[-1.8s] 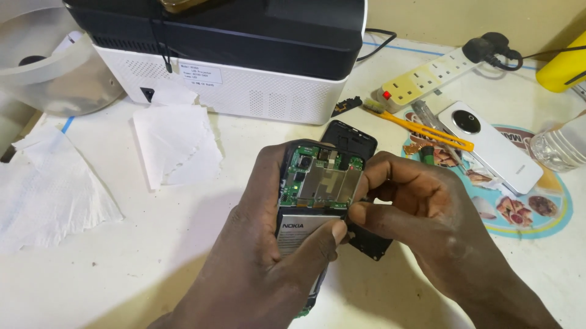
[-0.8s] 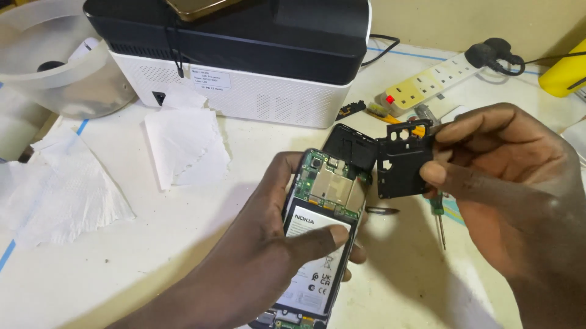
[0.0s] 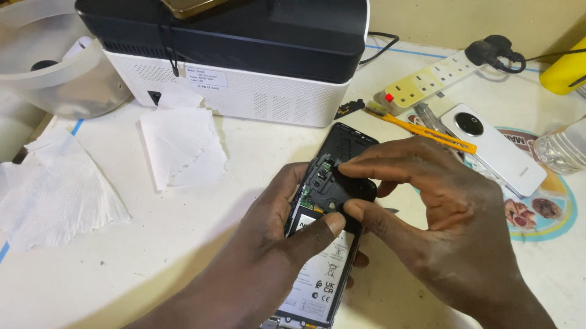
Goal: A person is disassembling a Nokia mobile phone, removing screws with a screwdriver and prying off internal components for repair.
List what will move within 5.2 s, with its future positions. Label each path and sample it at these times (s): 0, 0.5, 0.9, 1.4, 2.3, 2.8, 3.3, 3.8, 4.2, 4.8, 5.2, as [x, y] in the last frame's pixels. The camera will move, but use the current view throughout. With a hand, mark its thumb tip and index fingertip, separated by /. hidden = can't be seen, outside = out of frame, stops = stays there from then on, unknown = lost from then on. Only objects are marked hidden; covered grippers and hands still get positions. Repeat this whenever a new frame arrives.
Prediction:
opened Nokia phone: [317, 252] [308, 244] [307, 244] [303, 243] [305, 244] [305, 245] [307, 246] [279, 223] [258, 192] [258, 197] [263, 201]
black plastic motherboard cover: [339, 187] [326, 181] [325, 180] [319, 179] [317, 180] [319, 183] [328, 188] [294, 156] [260, 130] [250, 130] [253, 137]
green and black screwdriver: [435, 163] [435, 163] [435, 163] [435, 163] [435, 163] [435, 163] [435, 163] [435, 163] [452, 161] [396, 149] [409, 139]
left hand: [346, 214]/[352, 179] [311, 207]/[334, 172] [300, 164]/[323, 183] [294, 157]/[314, 185] [277, 142]/[358, 176] [306, 160]/[347, 178] [308, 163]/[341, 192] [298, 157]/[311, 158] [264, 116]/[281, 113] [290, 155]/[308, 149] [302, 186]/[307, 156]
right hand: [347, 202]/[344, 169] [334, 209]/[329, 167] [333, 208]/[325, 171] [330, 202]/[323, 168] [336, 198]/[328, 173] [333, 202]/[330, 168] [353, 182]/[346, 163] [426, 142]/[433, 142] [433, 159]/[433, 142] [390, 144]/[394, 148] [416, 133]/[417, 142]

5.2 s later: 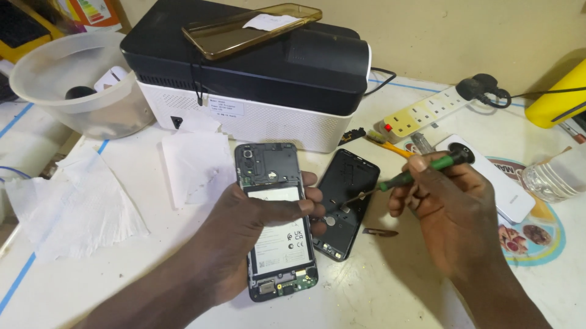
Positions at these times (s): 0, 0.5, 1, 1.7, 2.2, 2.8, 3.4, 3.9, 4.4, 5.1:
opened Nokia phone: [276, 223] [291, 228] [287, 225] [282, 221] [282, 223] [288, 227] [284, 231] [270, 236] [258, 221] [269, 234]
black plastic motherboard cover: [268, 164] [286, 171] [280, 167] [274, 164] [276, 166] [287, 170] [287, 173] [275, 173] [258, 164] [275, 175]
green and black screwdriver: [407, 177] [401, 181] [410, 180] [417, 185] [420, 194] [401, 208] [377, 216] [335, 243] [299, 202] [355, 221]
left hand: [312, 210]/[316, 182] [334, 221]/[337, 190] [330, 210]/[334, 183] [327, 208]/[328, 180] [325, 205]/[329, 181] [301, 178]/[337, 206] [300, 173]/[322, 209] [284, 165]/[302, 188] [264, 158]/[278, 158] [283, 169]/[295, 166]
right hand: [413, 165]/[414, 173] [418, 165]/[407, 175] [431, 168]/[426, 176] [434, 176]/[432, 183] [426, 192]/[432, 183] [389, 206]/[404, 193] [364, 217]/[371, 203] [341, 197]/[383, 209] [333, 168]/[356, 192] [338, 177]/[343, 188]

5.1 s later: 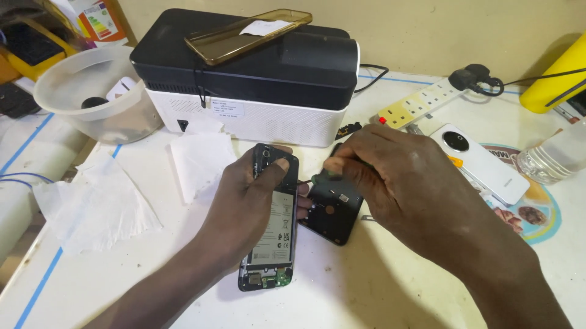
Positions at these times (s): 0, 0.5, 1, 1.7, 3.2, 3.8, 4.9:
opened Nokia phone: [274, 219] [265, 213] [268, 217] [279, 226] [275, 216] [274, 216] [284, 228]
black plastic motherboard cover: [277, 165] [274, 163] [271, 163] [276, 173] [257, 162] [254, 162] [294, 176]
green and black screwdriver: [333, 175] [399, 175] [388, 183] [397, 174] [367, 173] [363, 174] [379, 182]
left hand: [283, 158]/[295, 157] [271, 138]/[291, 146] [290, 150]/[303, 174] [313, 201]/[315, 178] [296, 167]/[299, 157] [294, 166]/[291, 156] [295, 162]/[310, 141]
right hand: [332, 161]/[339, 172] [394, 184]/[400, 170] [380, 193]/[382, 183] [396, 178]/[399, 169] [358, 178]/[367, 163] [352, 181]/[360, 165] [361, 176]/[381, 165]

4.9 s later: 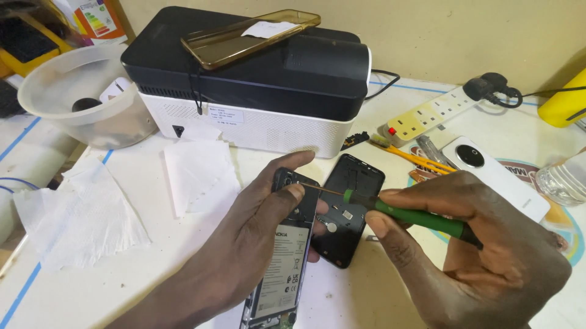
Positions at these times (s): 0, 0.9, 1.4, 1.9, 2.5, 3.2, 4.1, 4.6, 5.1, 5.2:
opened Nokia phone: [284, 254] [287, 256] [289, 256] [288, 256] [282, 259] [284, 280] [289, 277] [273, 258] [268, 253] [268, 251]
black plastic motherboard cover: [297, 195] [301, 195] [301, 195] [300, 195] [295, 194] [296, 212] [299, 213] [290, 196] [278, 190] [274, 185]
green and black screwdriver: [394, 212] [392, 224] [392, 224] [388, 224] [369, 215] [366, 203] [376, 208] [421, 190] [392, 198] [395, 197]
black phone back cover: [347, 210] [347, 210] [347, 210] [347, 210] [347, 210] [354, 223] stops
left hand: [298, 181]/[316, 155] [301, 197]/[318, 139] [301, 198]/[315, 138] [302, 198]/[317, 137] [298, 195]/[308, 138] [303, 273]/[327, 164] [325, 264]/[330, 162] [302, 167]/[314, 206] [306, 177]/[312, 192] [315, 187]/[311, 195]
right hand: [373, 203]/[396, 191] [368, 215]/[396, 202] [367, 216]/[396, 202] [365, 219]/[393, 200] [372, 206]/[389, 211] [391, 194]/[391, 215] [392, 221]/[372, 197] [419, 200]/[422, 187] [380, 204]/[385, 198] [387, 200]/[390, 205]

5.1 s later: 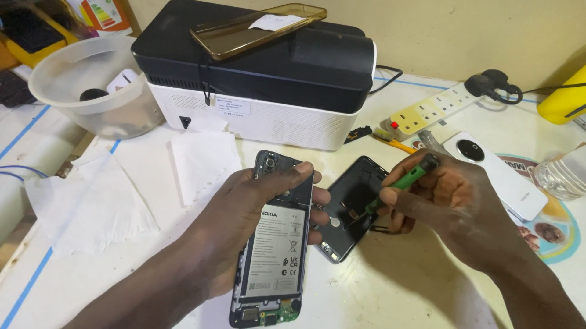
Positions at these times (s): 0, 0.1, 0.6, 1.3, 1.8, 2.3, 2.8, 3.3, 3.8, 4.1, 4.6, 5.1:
opened Nokia phone: [275, 239] [275, 236] [279, 242] [295, 242] [296, 243] [295, 241] [293, 239] [291, 236] [294, 242] [293, 242] [294, 245] [290, 249]
black plastic motherboard cover: [284, 178] [280, 173] [282, 178] [292, 184] [292, 184] [291, 183] [291, 182] [287, 182] [293, 185] [294, 187] [293, 190] [296, 191]
green and black screwdriver: [394, 189] [397, 187] [405, 180] [440, 180] [439, 183] [443, 184] [441, 185] [434, 187] [451, 187] [449, 208] [437, 213] [414, 198]
left hand: [312, 166]/[317, 182] [321, 175]/[317, 184] [318, 194]/[321, 189] [337, 214]/[339, 186] [338, 212]/[341, 185] [335, 208]/[339, 182] [337, 211]/[340, 181] [334, 206]/[334, 180] [325, 184]/[328, 169] [324, 182]/[329, 168] [326, 183]/[332, 170] [318, 200]/[322, 220]
right hand: [382, 195]/[387, 189] [389, 191]/[391, 195] [394, 184]/[400, 178] [440, 193]/[429, 171] [435, 196]/[431, 172] [441, 197]/[439, 173] [437, 196]/[434, 174] [420, 196]/[425, 177] [438, 198]/[444, 171] [416, 191]/[427, 172] [389, 184]/[402, 179] [399, 177]/[413, 185]

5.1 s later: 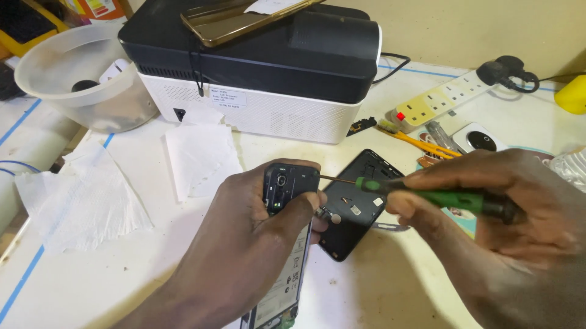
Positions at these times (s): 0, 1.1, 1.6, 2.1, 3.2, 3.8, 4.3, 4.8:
opened Nokia phone: [286, 249] [289, 265] [293, 263] [293, 262] [290, 260] [278, 241] [276, 235] [276, 232]
black plastic motherboard cover: [292, 187] [296, 201] [295, 202] [296, 202] [293, 199] [270, 171] [263, 165] [257, 162]
green and black screwdriver: [419, 194] [388, 195] [389, 195] [387, 197] [387, 195] [422, 185] stops
left hand: [315, 196]/[320, 218] [313, 215]/[325, 227] [312, 213]/[326, 224] [311, 216]/[329, 219] [310, 213]/[325, 222] [318, 191]/[323, 162] [315, 182]/[319, 150] [308, 175]/[311, 141]
right hand: [403, 172]/[419, 180] [396, 199]/[380, 176] [394, 205]/[382, 185] [396, 200]/[387, 196] [391, 210]/[384, 185] [418, 194]/[418, 169] [422, 191]/[422, 164] [415, 190]/[421, 163]

